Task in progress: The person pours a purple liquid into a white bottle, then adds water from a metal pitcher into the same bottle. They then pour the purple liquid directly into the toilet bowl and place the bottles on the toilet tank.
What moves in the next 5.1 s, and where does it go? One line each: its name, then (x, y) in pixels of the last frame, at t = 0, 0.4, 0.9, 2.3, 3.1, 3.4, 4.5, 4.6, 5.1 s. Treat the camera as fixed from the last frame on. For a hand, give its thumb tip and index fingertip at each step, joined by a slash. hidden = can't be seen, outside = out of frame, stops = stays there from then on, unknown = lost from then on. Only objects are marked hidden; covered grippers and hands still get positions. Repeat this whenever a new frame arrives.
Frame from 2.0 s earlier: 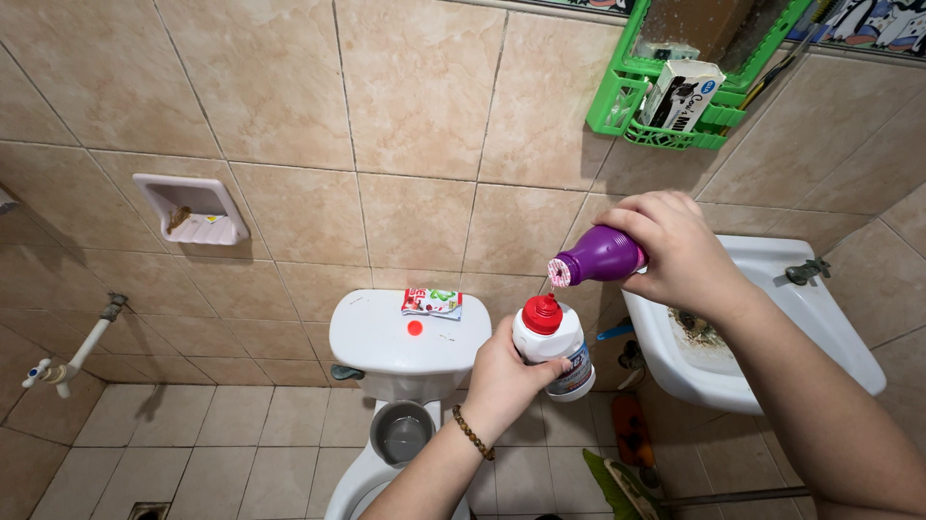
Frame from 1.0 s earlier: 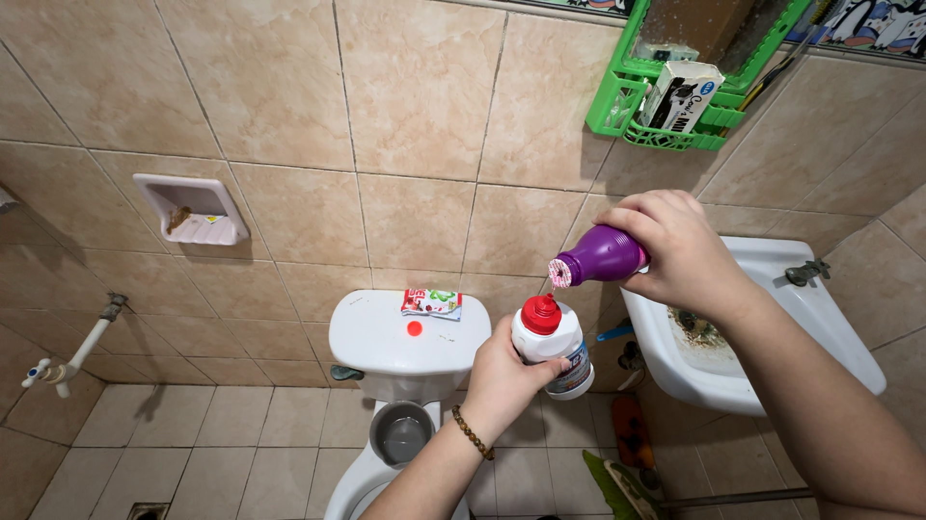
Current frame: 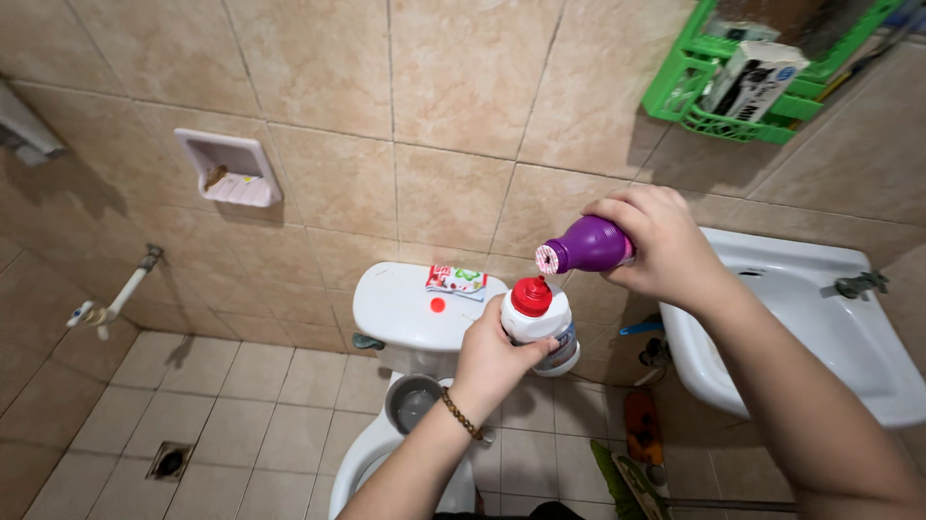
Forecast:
white Domex bottle with red nozzle: (543, 325) (456, 328) (411, 372) (422, 370) stops
purple bottle: (592, 246) (514, 265) (459, 314) (458, 319) stops
left hand: (555, 343)/(529, 304) (470, 348)/(439, 309) (422, 388)/(402, 362) (436, 384)/(412, 359) stops
right hand: (601, 264)/(590, 213) (510, 287)/(506, 242) (469, 334)/(452, 295) (474, 328)/(452, 298) (472, 325)/(451, 298) (470, 326)/(451, 299) (469, 324)/(445, 298) stops

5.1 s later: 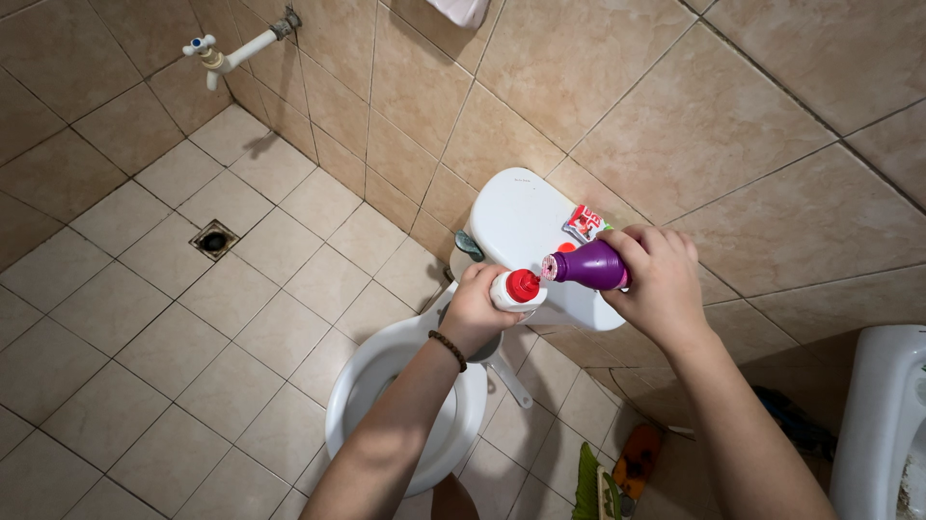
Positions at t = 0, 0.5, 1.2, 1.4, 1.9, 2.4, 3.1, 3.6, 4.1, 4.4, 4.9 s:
white Domex bottle with red nozzle: (514, 295) (514, 294) (514, 293) (513, 292) (496, 296) (479, 320) (420, 332) (447, 343) (481, 335) (475, 341) (404, 373)
purple bottle: (595, 266) (595, 265) (595, 264) (595, 265) (600, 246) (581, 191) (595, 191) stops
gray water dipper with handle: (486, 347) (486, 347) (486, 347) (486, 347) (486, 347) (486, 347) (481, 344) (504, 335) (504, 335) (504, 335) (465, 347)
red, white and green detergent sachet: (586, 225) (586, 225) (586, 225) (586, 225) (586, 225) (586, 225) (586, 225) (640, 253) (621, 268) stops
left hand: (524, 317)/(511, 278) (523, 316)/(511, 276) (522, 317)/(512, 275) (523, 315)/(512, 275) (503, 317)/(496, 279) (485, 335)/(473, 297) (431, 342)/(402, 321) (452, 364)/(433, 329) (473, 370)/(487, 339) (470, 379)/(480, 349) (414, 399)/(389, 358)
right hand: (605, 282)/(603, 237) (605, 281)/(603, 236) (604, 280)/(605, 234) (607, 281)/(606, 235) (569, 265)/(596, 224) (547, 204)/(583, 187) (518, 417)/(520, 412) (627, 294)/(638, 269) (627, 290)/(639, 275) (564, 380)/(569, 376) (478, 406)/(484, 400)

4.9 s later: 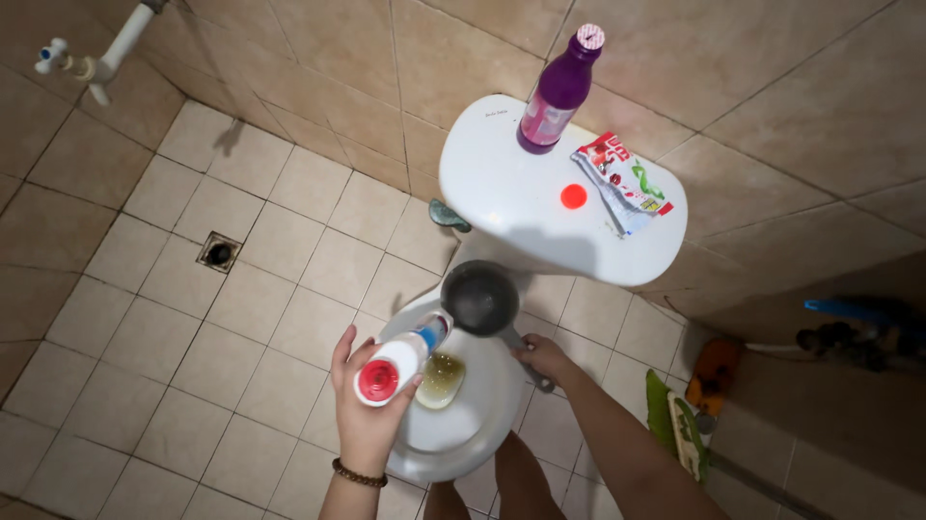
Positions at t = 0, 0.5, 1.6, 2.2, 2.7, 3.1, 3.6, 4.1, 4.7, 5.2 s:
white Domex bottle with red nozzle: (402, 358) (397, 400) (472, 383) (469, 384) (462, 387) (460, 385) (461, 384) (463, 380) stops
gray water dipper with handle: (480, 299) (505, 336) (531, 437) (518, 452) (514, 448) (511, 450) (517, 460) (521, 456) stops
left hand: (420, 382)/(382, 347) (405, 418)/(371, 385) (484, 410)/(441, 353) (479, 408)/(444, 356) (475, 410)/(440, 360) (474, 409)/(437, 358) (474, 409)/(440, 360) (476, 404)/(441, 354) stops
right hand: (511, 352)/(519, 342) (539, 400)/(542, 395) (631, 466)/(638, 403) (624, 469)/(642, 401) (626, 466)/(645, 394) (625, 467)/(646, 396) (632, 471)/(651, 398) (636, 469)/(657, 394) (641, 465)/(661, 392) (642, 462)/(661, 389)

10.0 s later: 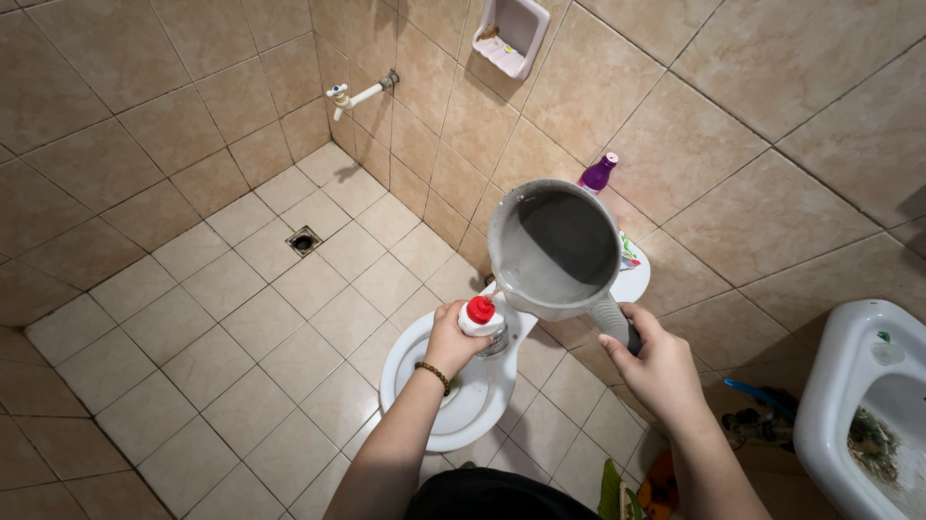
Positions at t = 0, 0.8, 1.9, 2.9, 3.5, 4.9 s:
white Domex bottle with red nozzle: (485, 324) (486, 323) (443, 262) (493, 267) (668, 337) (795, 427)
gray water dipper with handle: (556, 248) (556, 250) (514, 343) (499, 323) stops
clear plastic bottle cap: (884, 352) (884, 352) (884, 352) (884, 352) (884, 352) outside
left hand: (489, 342)/(475, 306) (489, 342)/(476, 307) (450, 274)/(440, 249) (493, 276)/(491, 253) (663, 353)/(673, 319) (814, 429)/(815, 395)
right hand: (602, 338)/(620, 308) (603, 338)/(622, 309) (522, 388)/(527, 390) (537, 324)/(541, 324) (769, 433)/(769, 430) (890, 403)/(876, 370)

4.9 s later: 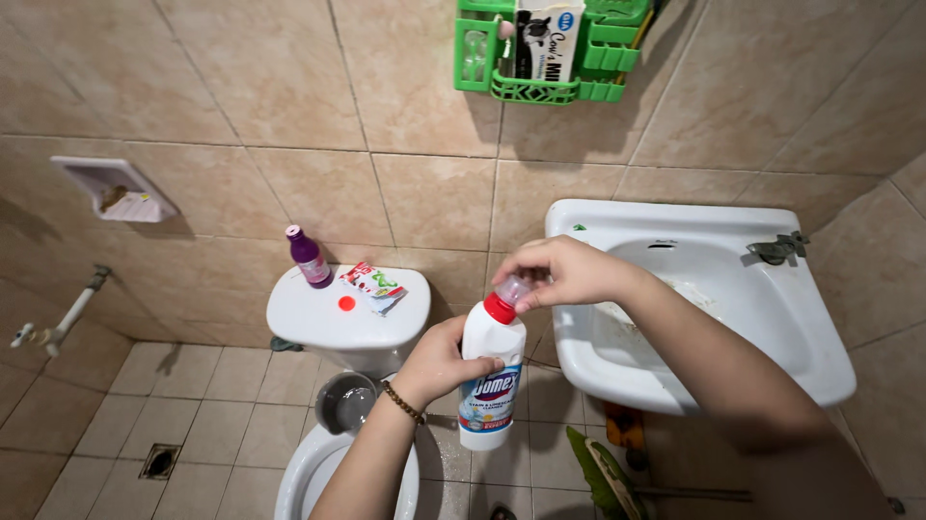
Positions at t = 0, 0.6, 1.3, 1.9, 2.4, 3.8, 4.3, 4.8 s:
white Domex bottle with red nozzle: (491, 373) (479, 402) (483, 408) (416, 409) (229, 419) (268, 227) (279, 232) (287, 235)
purple bottle: (310, 259) (310, 259) (310, 259) (310, 259) (310, 259) (383, 282) (406, 326) (405, 334)
clear plastic bottle cap: (514, 290) (514, 312) (519, 319) (439, 339) (226, 389) (274, 208) (279, 204) (284, 198)
left hand: (497, 367)/(498, 328) (492, 380)/(493, 343) (498, 382)/(494, 344) (453, 388)/(448, 345) (319, 421)/(314, 377) (299, 267)/(296, 239) (305, 258)/(297, 232) (316, 274)/(288, 257)
right hand: (521, 309)/(503, 288) (529, 329)/(504, 308) (528, 311)/(516, 297) (462, 342)/(441, 318) (307, 396)/(290, 368) (393, 277)/(390, 258) (414, 324)/(418, 306) (413, 332)/(414, 313)

